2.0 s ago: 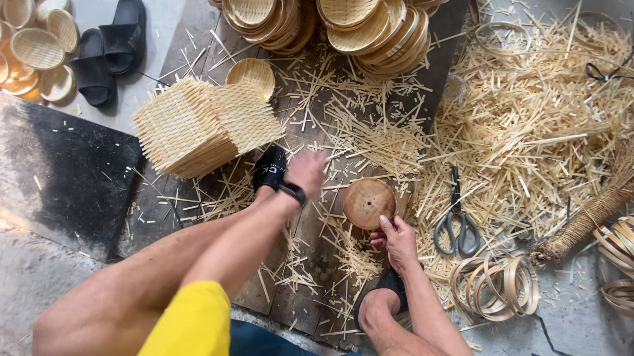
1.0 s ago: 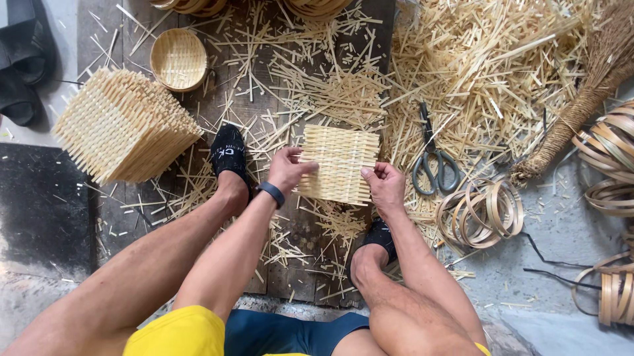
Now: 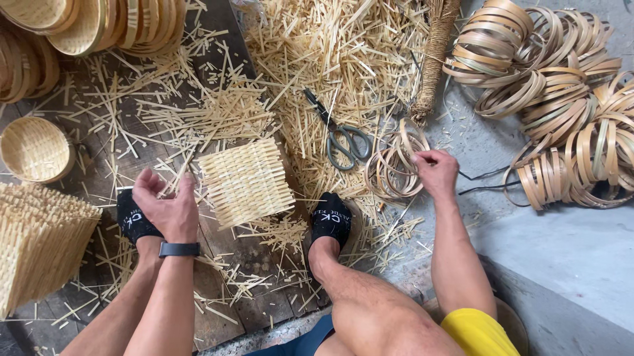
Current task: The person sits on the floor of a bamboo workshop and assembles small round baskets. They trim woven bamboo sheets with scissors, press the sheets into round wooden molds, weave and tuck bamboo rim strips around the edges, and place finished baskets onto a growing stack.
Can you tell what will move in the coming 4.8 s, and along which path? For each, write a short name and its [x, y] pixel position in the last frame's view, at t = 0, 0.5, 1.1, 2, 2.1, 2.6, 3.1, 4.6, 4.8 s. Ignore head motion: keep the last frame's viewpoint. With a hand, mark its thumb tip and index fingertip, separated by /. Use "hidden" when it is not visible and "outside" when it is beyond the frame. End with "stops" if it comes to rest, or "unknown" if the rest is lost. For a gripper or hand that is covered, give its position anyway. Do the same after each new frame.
woven bamboo sheet: [246, 182] [246, 182] [246, 182] [246, 182] [246, 182] [246, 182] [257, 177] [254, 178] [259, 177]
bamboo rim ring: [413, 148] [317, 184] [310, 247] [255, 205] [255, 206] [256, 182] [261, 179] stops
left hand: [190, 175]/[154, 168] [275, 166]/[287, 158] [228, 156]/[256, 208] [218, 161]/[210, 180] [219, 162]/[209, 179] [218, 166]/[215, 162] [232, 180]/[227, 177] [234, 174]/[227, 170] [254, 150]/[251, 143]
right hand: [413, 156]/[416, 152] [349, 188]/[351, 160] [266, 215]/[262, 208] [263, 152]/[291, 176] [260, 157]/[291, 179] [283, 161]/[283, 156] [286, 166]/[287, 161] [280, 163]/[287, 162] [271, 196]/[275, 209]

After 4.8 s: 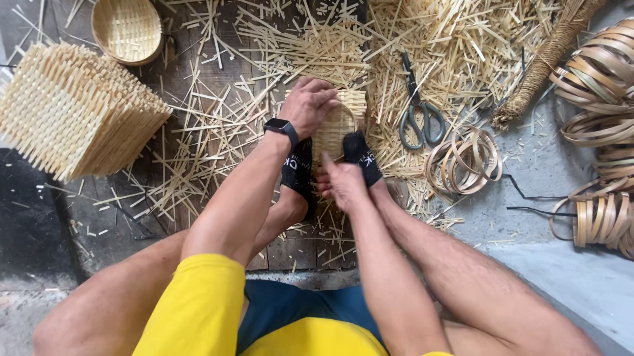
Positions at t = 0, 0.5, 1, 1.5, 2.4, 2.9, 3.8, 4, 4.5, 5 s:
round wooden mold: hidden hidden hidden hidden hidden [323, 126] [330, 122] [335, 131] stops
woven bamboo sheet: [332, 127] [336, 115] [335, 112] [327, 116] [344, 133] [344, 136] [343, 113] [347, 121] stops
bamboo rim ring: [330, 132] [329, 131] [330, 136] [321, 137] [331, 109] [323, 128] [330, 121] [335, 130] stops
gray-handled scissors: [417, 107] [417, 107] [417, 107] [417, 107] [417, 107] [417, 106] [374, 147] [398, 134] [382, 150] [388, 143]
left hand: [333, 99]/[332, 90] [333, 97]/[333, 95] [333, 97]/[330, 100] [300, 98]/[293, 99] [323, 97]/[313, 80] [316, 152]/[308, 139] [337, 136]/[323, 109] [326, 146]/[338, 117] [342, 149]/[339, 118] [345, 151]/[331, 117]
right hand: [330, 151]/[328, 165] [331, 151]/[330, 167] [346, 112]/[349, 122] [306, 92]/[316, 100] [472, 91]/[481, 84] [404, 135]/[423, 114] [361, 162]/[369, 175] [378, 156]/[384, 166] [369, 162]/[375, 174] [392, 158]/[407, 151]

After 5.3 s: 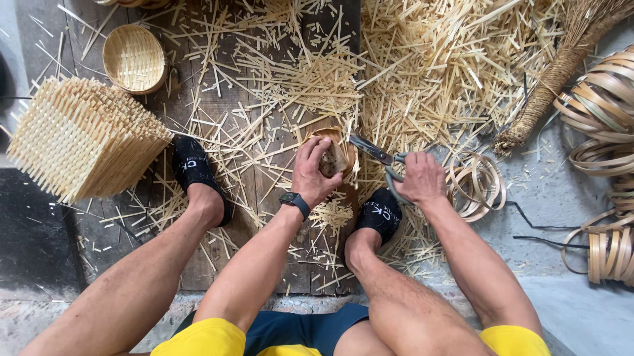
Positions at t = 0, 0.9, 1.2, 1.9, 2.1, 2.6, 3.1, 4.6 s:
round wooden mold: [331, 156] [330, 158] [327, 158] [327, 158] [323, 155] [321, 156] [322, 158] [328, 175]
bamboo rim ring: [331, 155] [330, 157] [327, 157] [327, 157] [323, 155] [321, 156] [322, 157] [328, 170]
gray-handled scissors: [388, 162] [373, 154] [381, 157] [375, 153] [386, 151] [380, 157] [376, 155] [409, 135]
left hand: [338, 176]/[328, 140] [330, 174]/[331, 145] [323, 177]/[334, 151] [333, 177]/[333, 149] [334, 174]/[323, 143] [325, 171]/[312, 141] [312, 175]/[327, 148] [323, 152]/[321, 144]
right hand: [390, 171]/[409, 167] [386, 166]/[400, 155] [392, 163]/[405, 157] [391, 157]/[399, 153] [396, 160]/[407, 158] [390, 165]/[404, 159] [387, 165]/[400, 156] [343, 164]/[345, 158]

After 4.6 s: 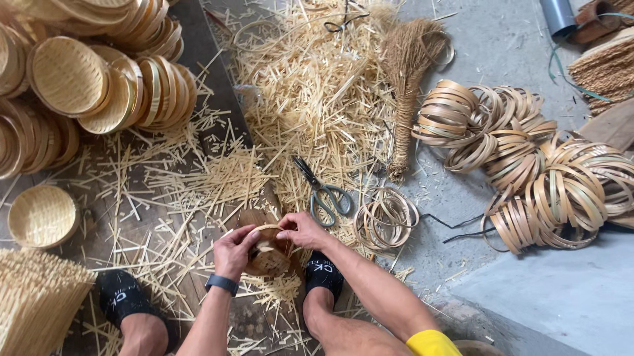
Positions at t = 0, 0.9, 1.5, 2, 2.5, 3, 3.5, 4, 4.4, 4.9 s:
round wooden mold: [267, 255] [267, 255] [267, 255] [276, 246] [271, 234] [284, 233] [288, 231] [261, 241] [260, 236] [259, 232]
woven bamboo sheet: hidden [265, 252] [270, 249] [272, 244] [270, 234] [250, 257] hidden hidden hidden hidden
bamboo rim ring: [267, 247] [265, 252] [270, 249] [272, 242] [270, 234] [250, 257] hidden hidden hidden hidden
woven bamboo sheet: hidden hidden hidden hidden hidden hidden hidden outside outside [27, 276]
left hand: [257, 233]/[253, 227] [253, 263]/[254, 259] [260, 263]/[261, 259] [256, 237]/[256, 235] [256, 217]/[260, 219] [240, 227]/[240, 228] [209, 188]/[209, 191] [228, 234]/[215, 222] [65, 311]/outside [83, 274]/[69, 273]
right hand: [278, 236]/[280, 230] [284, 243]/[286, 247] [286, 251]/[289, 255] [269, 255]/[281, 246] [267, 246]/[280, 233] [293, 236]/[291, 231] [295, 230]/[293, 227] [274, 235]/[273, 232] [276, 231]/[272, 229] [285, 234]/[285, 240]

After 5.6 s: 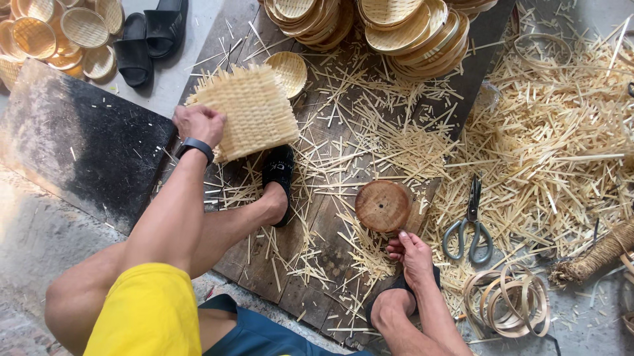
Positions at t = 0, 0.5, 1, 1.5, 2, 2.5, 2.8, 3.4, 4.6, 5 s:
woven bamboo sheet: [248, 112] [378, 201] [377, 208] [366, 200] [383, 202] stops
bamboo rim ring: hidden hidden hidden [511, 300] [466, 223] [439, 293] [434, 274] [409, 194] [373, 202] [368, 200]
left hand: [221, 114]/[215, 117] [353, 183]/[349, 182] [357, 195]/[348, 184] [350, 187]/[330, 160] [423, 186]/[435, 196] [427, 200]/[430, 237] [412, 181]/[395, 223] [376, 154]/[397, 167] [352, 183]/[350, 177] [348, 184]/[345, 178]
right hand: [403, 233]/[396, 233] [415, 215]/[411, 212] [399, 219]/[405, 214] [513, 294]/[523, 298] [516, 263]/[517, 250] [431, 248]/[438, 233] [414, 226]/[421, 222] [461, 194]/[444, 191] [399, 202]/[400, 201] [399, 202]/[398, 202]

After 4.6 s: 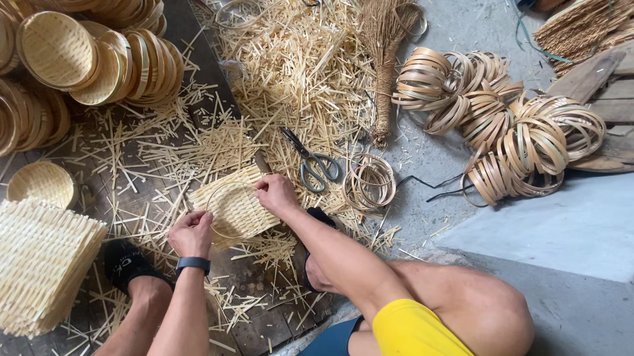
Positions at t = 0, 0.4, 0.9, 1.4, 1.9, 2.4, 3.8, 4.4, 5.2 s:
bamboo rim ring: [238, 210] [234, 211] [234, 210] [241, 208] [243, 206] [244, 205] [251, 209] [249, 208] [244, 214]
left hand: [208, 212]/[202, 210] [208, 216]/[201, 214] [207, 215]/[201, 213] [216, 208]/[209, 205] [217, 206]/[211, 202] [233, 188]/[228, 176] [238, 181]/[239, 178] [238, 181]/[238, 181] [220, 205]/[219, 205]
right hand: [255, 191]/[255, 190] [255, 191]/[255, 192] [254, 190]/[253, 193] [259, 192]/[258, 192] [260, 190]/[261, 186] [250, 213]/[257, 227] [247, 233]/[255, 236] [254, 188]/[261, 192] [215, 194]/[231, 192]

